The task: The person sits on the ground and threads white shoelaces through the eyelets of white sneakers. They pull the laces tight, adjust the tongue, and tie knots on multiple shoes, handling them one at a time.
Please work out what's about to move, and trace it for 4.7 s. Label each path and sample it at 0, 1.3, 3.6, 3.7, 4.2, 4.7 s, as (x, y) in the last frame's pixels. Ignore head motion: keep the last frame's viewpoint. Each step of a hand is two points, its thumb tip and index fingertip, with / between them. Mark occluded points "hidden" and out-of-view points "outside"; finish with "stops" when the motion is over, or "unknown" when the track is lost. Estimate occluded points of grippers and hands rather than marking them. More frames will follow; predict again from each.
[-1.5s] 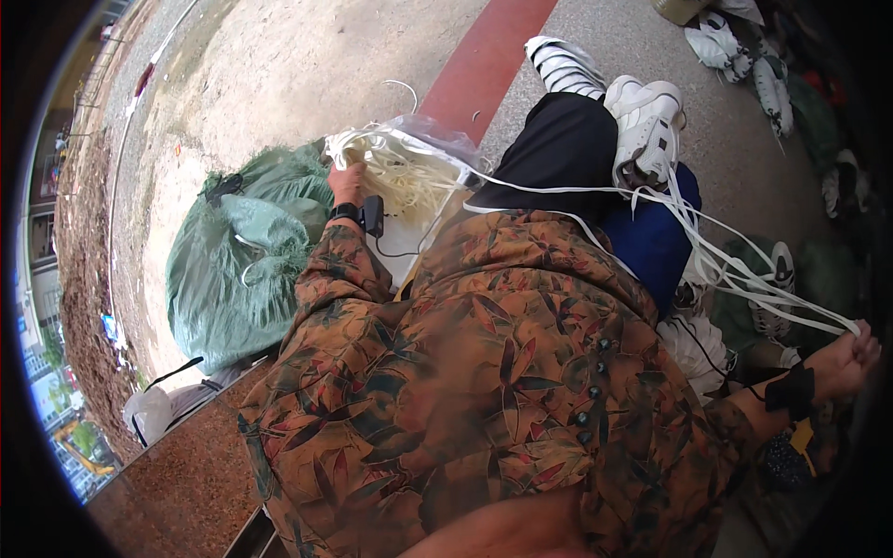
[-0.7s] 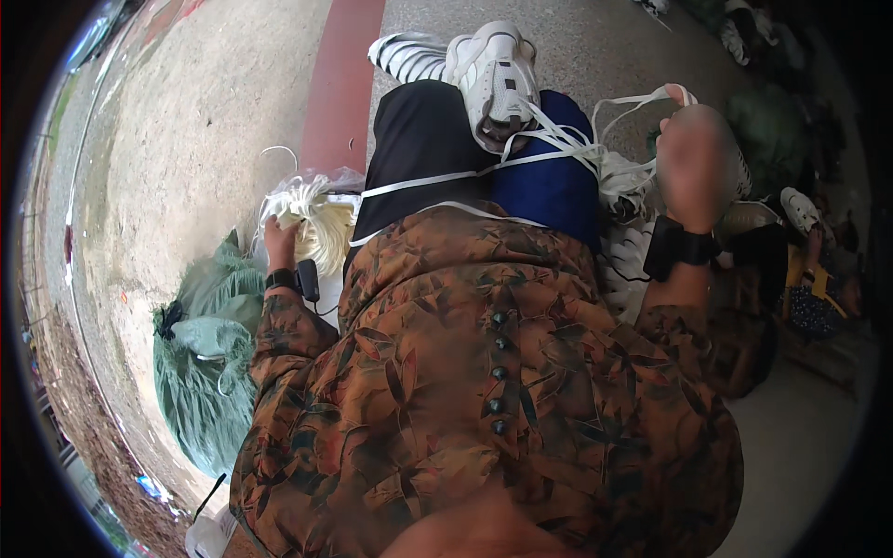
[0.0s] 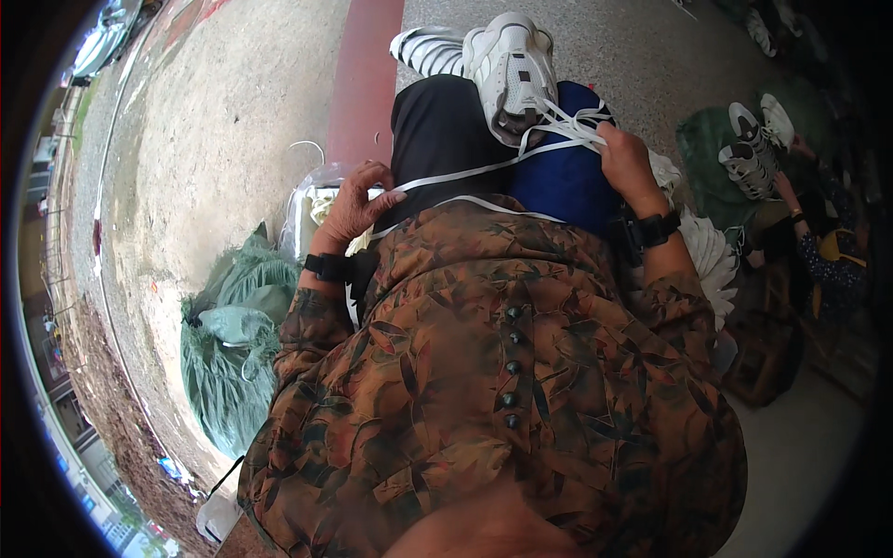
flat white shoelace: hidden hidden hidden hidden (403, 200) (438, 200)
bunch of white shoelaces: (558, 135) (665, 86) (446, 193) (443, 194) (477, 205) (500, 212)
left hand: (403, 197)/(390, 184) (527, 66)/(537, 49) (367, 210)/(365, 210) (369, 202)/(367, 207) (382, 195)/(380, 201) (402, 199)/(398, 197)
right hand: (600, 139)/(599, 136) (757, 60)/(751, 48) (584, 163)/(578, 147) (574, 162)/(567, 147) (536, 165)/(527, 150) (470, 176)/(467, 167)

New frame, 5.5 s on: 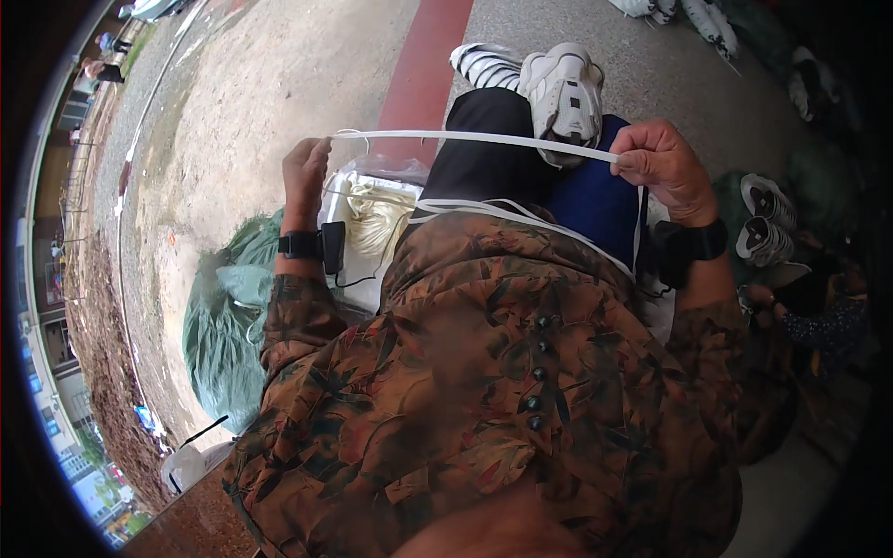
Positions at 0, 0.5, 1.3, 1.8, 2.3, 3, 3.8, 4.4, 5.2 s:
flat white shoelace: (474, 137) (584, 161) (542, 167) (527, 143) (567, 115) (563, 113) (558, 97) (557, 96) (572, 95)
left hand: (327, 140)/(332, 149) (498, 110)/(492, 94) (531, 172)/(528, 175) (451, 130)/(451, 134) (561, 115)/(560, 121) (554, 118)/(553, 118) (557, 94)/(555, 99) (547, 92)/(539, 91) (563, 94)/(558, 87)
right hand: (622, 159)/(620, 168) (629, 158)/(629, 163) (616, 166)/(612, 155) (597, 161)/(597, 169) (576, 111)/(580, 119) (578, 112)/(588, 116) (567, 99)/(572, 99) (563, 93)/(571, 95) (578, 105)/(582, 99)

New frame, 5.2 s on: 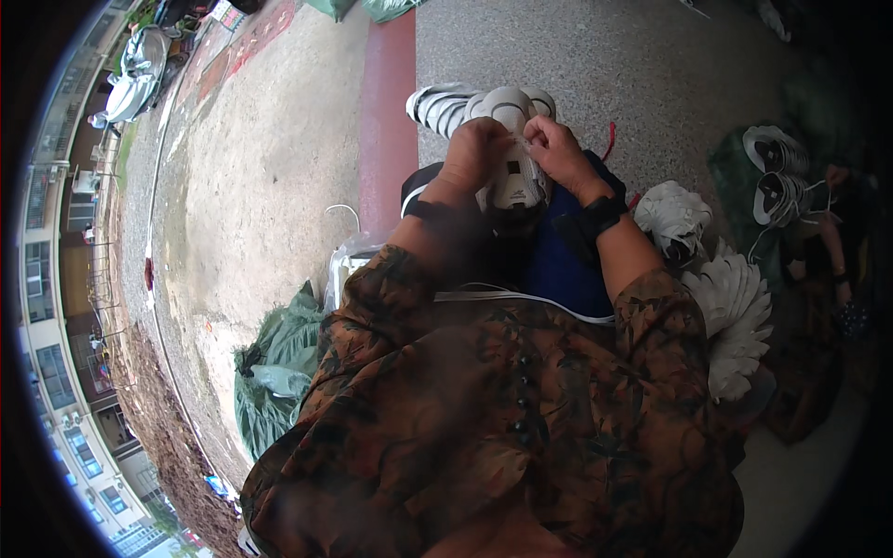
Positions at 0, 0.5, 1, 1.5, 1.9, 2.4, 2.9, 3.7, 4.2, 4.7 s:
flat white shoelace: (518, 138) (514, 140) (512, 139) (510, 142) (511, 137) (516, 142) (515, 140) (519, 141) (485, 145) (514, 138)
left hand: (507, 141)/(500, 133) (503, 141)/(496, 140) (507, 141)/(495, 138) (499, 143)/(491, 142) (502, 138)/(492, 135) (506, 140)/(503, 139) (509, 141)/(497, 133) (485, 153)/(480, 146) (422, 170)/(419, 154) (333, 200)/(334, 194)
right hand: (527, 147)/(530, 138) (523, 145)/(525, 136) (517, 136)/(521, 134) (534, 134)/(540, 131) (517, 138)/(516, 130) (521, 147)/(524, 137) (523, 137)/(525, 132) (554, 141)/(551, 139) (542, 144)/(547, 146) (738, 133)/(738, 129)

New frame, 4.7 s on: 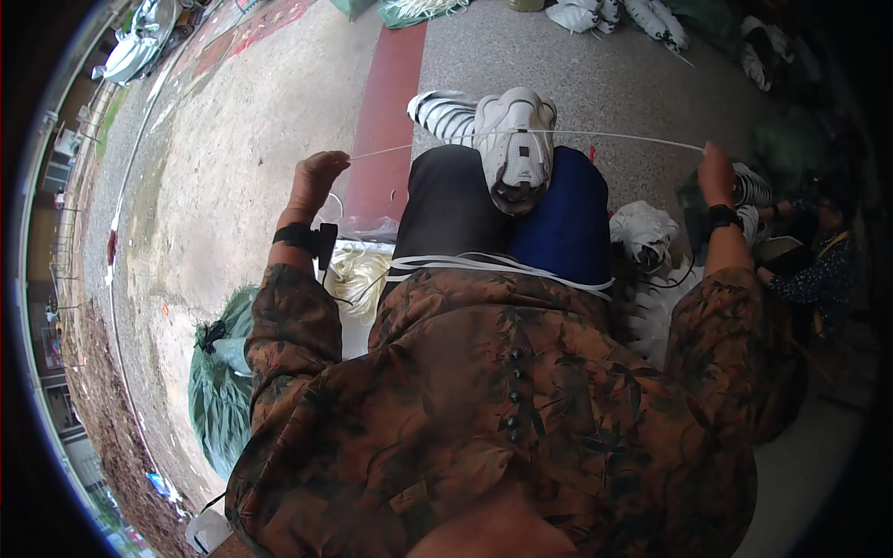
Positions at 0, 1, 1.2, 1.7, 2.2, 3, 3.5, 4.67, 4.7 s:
white sneaker upper: (518, 151) (517, 150) (518, 151) (514, 149) (517, 117) (513, 142) (508, 142) (517, 134) (517, 133)
flat white shoelace: (523, 131) (467, 151) (477, 150) (507, 136) (454, 151) (508, 147) (493, 148) (515, 133) (516, 133)
left hand: (343, 164)/(345, 159) (325, 228)/(328, 237) (435, 179)/(435, 188) (483, 140)/(483, 144) (520, 143)/(522, 143) (522, 202)/(520, 200) (466, 144)/(471, 154) (505, 135)/(499, 127) (507, 137)/(501, 126)
right hand: (707, 152)/(707, 149) (544, 136)/(545, 137) (538, 128)/(538, 128) (524, 130)/(532, 130) (528, 142)/(531, 135) (537, 142)/(536, 137) (515, 147)/(512, 134) stops

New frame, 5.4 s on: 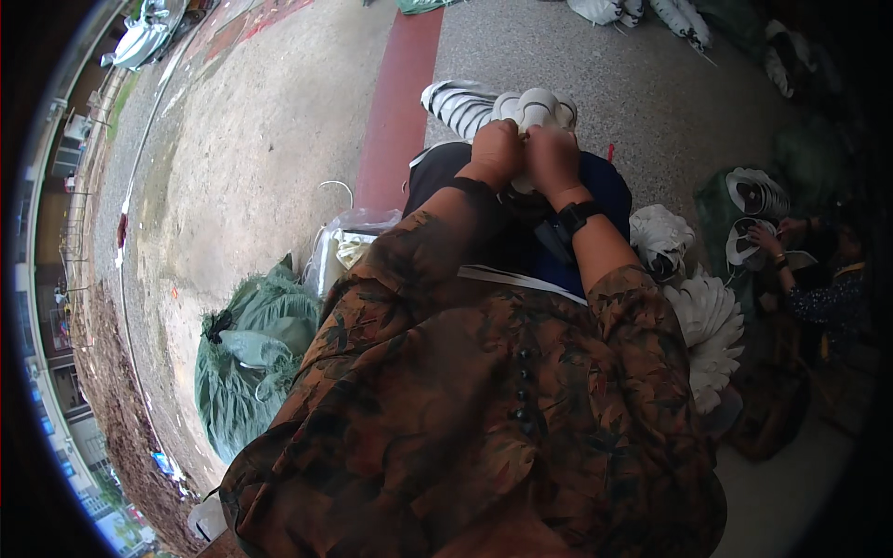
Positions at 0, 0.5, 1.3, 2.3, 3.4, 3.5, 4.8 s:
white sneaker upper: (532, 133) (531, 130) (541, 146) (544, 166) (539, 139) stops
flat white shoelace: (523, 135) (517, 140) (578, 124) (553, 144) (549, 157) (563, 160) (685, 210)
left hand: (524, 138)/(512, 134) (518, 147)/(513, 145) (531, 164)/(527, 146) (545, 152)/(546, 154) (529, 195)/(538, 175) (528, 196)/(536, 176) (528, 129)/(523, 119)
right hand: (525, 139)/(530, 140) (524, 138)/(525, 141) (616, 113)/(608, 119) (563, 148)/(557, 145) (582, 155)/(573, 163) (609, 143)/(597, 152) unknown

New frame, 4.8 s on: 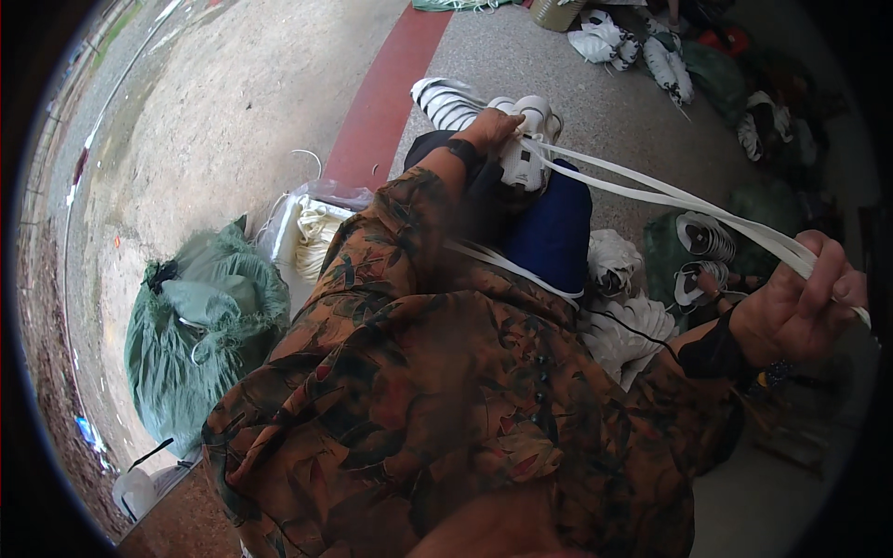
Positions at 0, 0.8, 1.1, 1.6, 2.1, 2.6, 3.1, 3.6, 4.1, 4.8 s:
flat white shoelace: (670, 198) (483, 181) (477, 182) (473, 181) (473, 178) (484, 203) (484, 209) (484, 208) (512, 148) (525, 148)
left hand: (517, 134)/(513, 125) (547, 202)/(531, 199) (544, 191)/(525, 197) (545, 192)/(525, 197) (552, 190)/(524, 198) (567, 217)/(540, 218) (563, 226)/(546, 224) (563, 225)/(543, 221) (461, 130)/(458, 167) (458, 139)/(449, 134)
right hand: (846, 312)/(833, 301) (555, 145)/(553, 148) (544, 139)/(547, 140) (542, 137)/(542, 142) (519, 134)/(531, 146) (533, 131)/(534, 144) (550, 150)/(552, 158) (541, 154)/(542, 157) (610, 149)/(599, 155) (575, 178)/(575, 165)

